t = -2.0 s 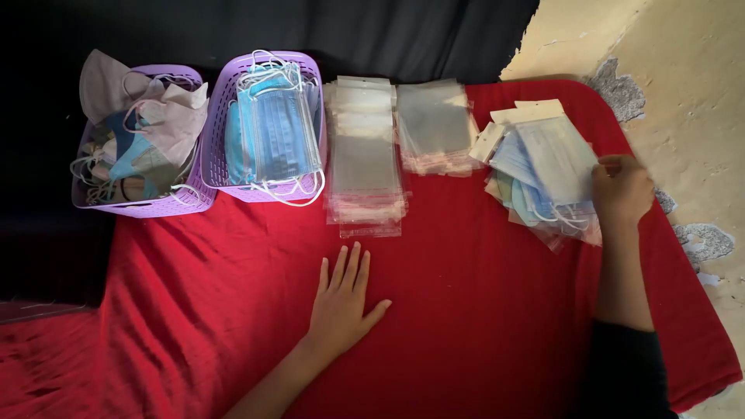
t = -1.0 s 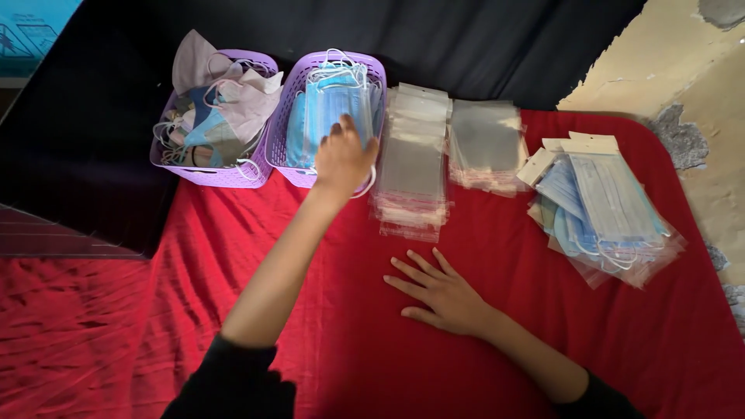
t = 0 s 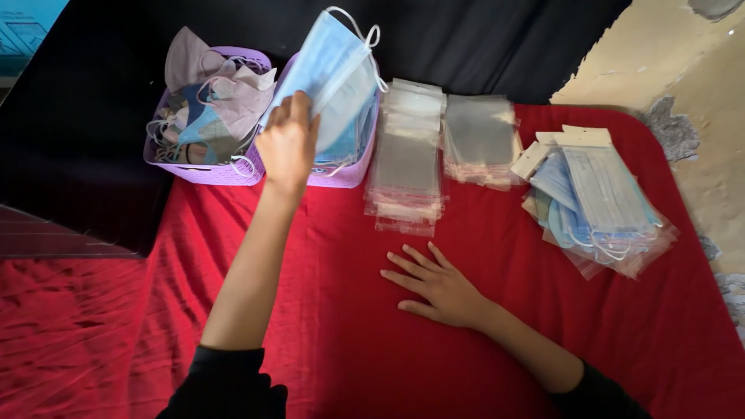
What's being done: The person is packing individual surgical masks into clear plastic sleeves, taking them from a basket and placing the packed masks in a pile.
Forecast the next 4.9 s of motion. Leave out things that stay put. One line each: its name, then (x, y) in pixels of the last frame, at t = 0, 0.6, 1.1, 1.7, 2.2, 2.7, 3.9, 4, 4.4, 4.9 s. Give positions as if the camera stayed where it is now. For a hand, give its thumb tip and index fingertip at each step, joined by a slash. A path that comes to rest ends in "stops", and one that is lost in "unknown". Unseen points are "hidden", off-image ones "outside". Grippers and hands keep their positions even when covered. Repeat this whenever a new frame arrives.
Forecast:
light blue surgical mask: (322, 79) (334, 116) (396, 211) (402, 269) (391, 279) (390, 278) (409, 274) (414, 259) (417, 258) (433, 254)
clear plastic sleeve with white header: (409, 157) (409, 157) (409, 157) (409, 157) (392, 154) (410, 172) (413, 223) (403, 216) (366, 202) (359, 217)
left hand: (314, 119)/(305, 108) (335, 136)/(324, 141) (360, 224)/(371, 219) (387, 267)/(390, 246) (382, 266)/(392, 257) (379, 261)/(391, 259) (398, 252)/(397, 244) (383, 240)/(386, 230) (353, 226)/(360, 219) (328, 211)/(345, 223)
right hand: (398, 307)/(382, 275) (398, 307)/(383, 276) (408, 280)/(402, 270) (441, 192)/(438, 187) (443, 182)/(440, 172) (451, 215)/(456, 187) (437, 242)/(431, 234) (445, 235)/(440, 226) (452, 227)/(453, 223) (488, 196)/(471, 222)

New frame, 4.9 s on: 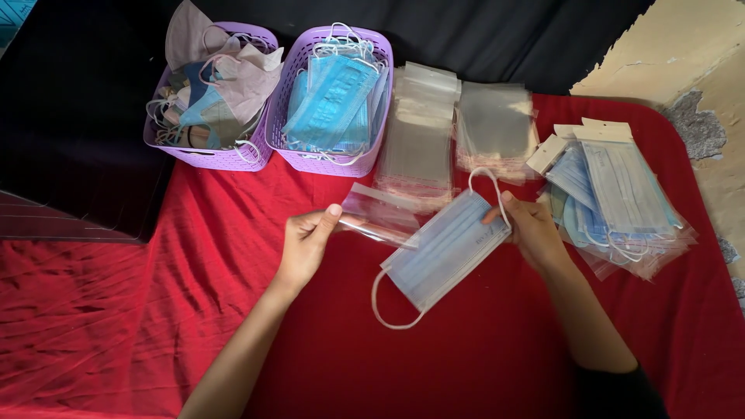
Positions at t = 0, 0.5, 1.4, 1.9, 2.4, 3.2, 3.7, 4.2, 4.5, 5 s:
light blue surgical mask: (446, 250) (442, 253) (446, 267) (520, 181) (478, 205) (470, 211) (461, 217) (453, 223) (446, 237) (438, 256)
clear plastic sleeve with white header: (378, 216) (398, 210) (350, 272) (353, 258) (346, 266) (352, 271) (347, 271) (345, 273) (343, 285) (346, 285)
left hand: (340, 205)/(357, 217) (371, 232)/(368, 218) (364, 233)/(372, 223) (364, 233)/(374, 221) (377, 252)/(380, 243) (384, 258)/(386, 248) (378, 251)/(379, 236) (378, 255)/(381, 238) (374, 255)/(377, 234) (380, 260)/(387, 240)
right hand: (505, 192)/(485, 218) (475, 219)/(477, 200) (472, 246)/(465, 243) (556, 189)/(562, 171) (521, 202)/(525, 197) (514, 206)/(521, 195) (507, 212)/(507, 197) (495, 218)/(496, 199) (490, 232)/(483, 213) (476, 242)/(464, 236)

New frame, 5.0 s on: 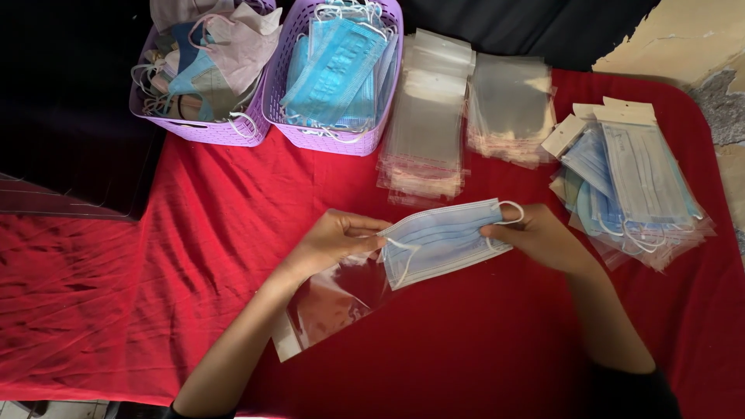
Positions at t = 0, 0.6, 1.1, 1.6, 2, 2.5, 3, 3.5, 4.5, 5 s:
light blue surgical mask: (445, 242) (420, 252) (393, 271) (459, 189) (425, 204) (409, 217) (405, 222) (387, 206) (394, 213) (397, 216)
clear plastic sleeve with white header: (353, 285) (351, 287) (358, 288) (438, 189) (409, 203) (393, 213) (392, 218) (372, 203) (379, 211) (383, 214)
left hand: (384, 246)/(392, 225) (387, 245)/(394, 226) (401, 245)/(403, 216) (331, 204)/(337, 192) (397, 239)/(394, 218) (420, 256)/(424, 229) (418, 253)/(424, 233) (399, 234)/(408, 223) (401, 237)/(410, 230) (406, 239)/(413, 230)
right hand: (485, 229)/(473, 223) (459, 241)/(452, 228) (424, 257)/(428, 247) (512, 192)/(516, 182) (472, 217)/(479, 208) (447, 233)/(466, 228) (454, 229)/(467, 230) (478, 210)/(492, 194) (458, 235)/(450, 219) (452, 240)/(441, 228)

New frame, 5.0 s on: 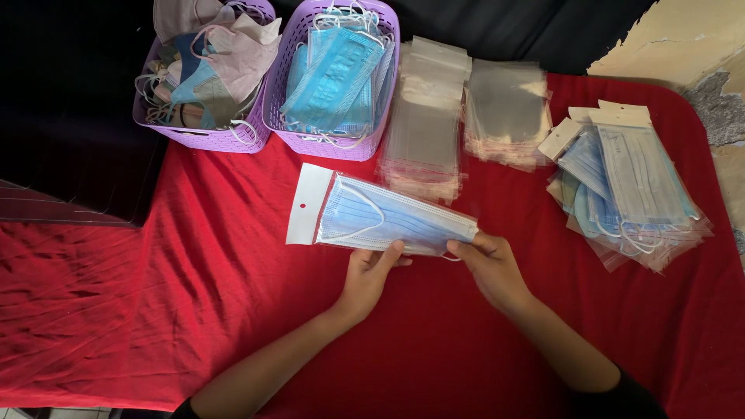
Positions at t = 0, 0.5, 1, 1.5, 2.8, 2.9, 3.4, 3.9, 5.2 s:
light blue surgical mask: (393, 219) (385, 210) (418, 226) (635, 170) (649, 169) stops
clear plastic sleeve with white header: (380, 216) (372, 209) (405, 221) (634, 164) (649, 161) stops
turquoise surgical mask with white back: (333, 77) (333, 77) (333, 77) (333, 77) (338, 68) (333, 37) (398, 257) (399, 278) (419, 240)
clear plastic sleeve with white header: hidden hidden hidden (427, 131) (427, 131) (427, 131) (427, 131) (421, 132) (410, 197)
left hand: (403, 241)/(410, 232) (392, 234)/(402, 234) (421, 270)/(423, 244) (440, 309)/(437, 254) (337, 86)/(322, 73) (322, 64)/(321, 64) (367, 256)/(374, 252) (381, 265)/(386, 234) (404, 201)/(398, 187)
right hand: (449, 242)/(438, 231) (462, 234)/(454, 208) (468, 230)/(466, 225) (674, 192)/(691, 178) (399, 294)/(387, 256) (399, 294)/(387, 257) (439, 242)/(427, 232) (440, 163)/(437, 161) (459, 226)/(453, 219)

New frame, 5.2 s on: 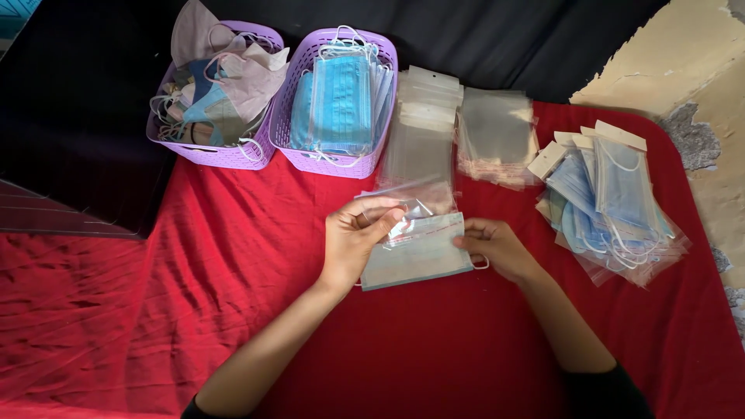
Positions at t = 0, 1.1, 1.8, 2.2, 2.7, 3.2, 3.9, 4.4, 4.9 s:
turquoise surgical mask with white back: (416, 251) (453, 209) (435, 206) (430, 210) (430, 205) (427, 209) (427, 215) (422, 221) (433, 218)
clear plastic sleeve with white header: (407, 209) (376, 178) (373, 180) (379, 177) (378, 171) (378, 173) (377, 174) (373, 174) (382, 181)
left hand: (402, 213)/(397, 200) (381, 197)/(368, 171) (376, 197)/(370, 177) (379, 198)/(376, 171) (387, 199)/(371, 166) (389, 204)/(373, 169) (365, 208)/(359, 184) (362, 207)/(350, 181) (390, 214)/(381, 187)
right hand: (453, 239)/(448, 233) (487, 212)/(479, 196) (463, 223)/(464, 215) (455, 226)/(456, 221) (462, 227)/(461, 218) (457, 234)/(454, 228) (456, 248)/(454, 241) (449, 254)/(446, 245) (452, 254)/(452, 240)

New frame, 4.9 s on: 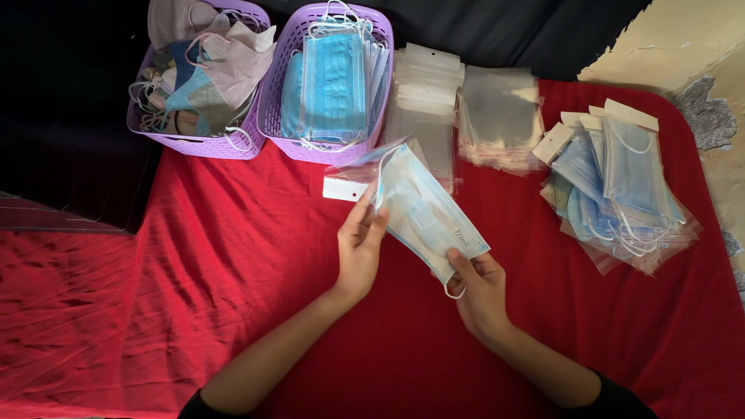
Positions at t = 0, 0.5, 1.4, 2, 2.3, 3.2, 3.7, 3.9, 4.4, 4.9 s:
turquoise surgical mask with white back: (430, 213) (430, 213) (418, 217) (417, 216) (418, 218) (417, 217) (426, 216) (420, 211) (409, 238) (403, 225)
clear plastic sleeve with white header: (376, 173) (378, 172) (375, 173) (377, 168) (377, 170) (377, 183) (370, 200) (376, 194) (374, 230) (352, 212)
left hand: (384, 209)/(375, 180) (381, 200)/(377, 185) (348, 192)/(354, 179) (354, 201)/(362, 172) (352, 190)/(362, 180) (377, 214)/(381, 200) (387, 208)/(389, 205) (368, 201)/(377, 188) (401, 267)/(403, 248) (382, 248)/(383, 232)
right hand: (451, 248)/(451, 233) (455, 250)/(457, 232) (449, 255)/(447, 242) (450, 260)/(446, 245) (448, 264)/(448, 241) (448, 264)/(447, 241) (456, 231)/(454, 237) (455, 234)/(449, 225) (449, 238)/(446, 229) (450, 238)/(451, 218)

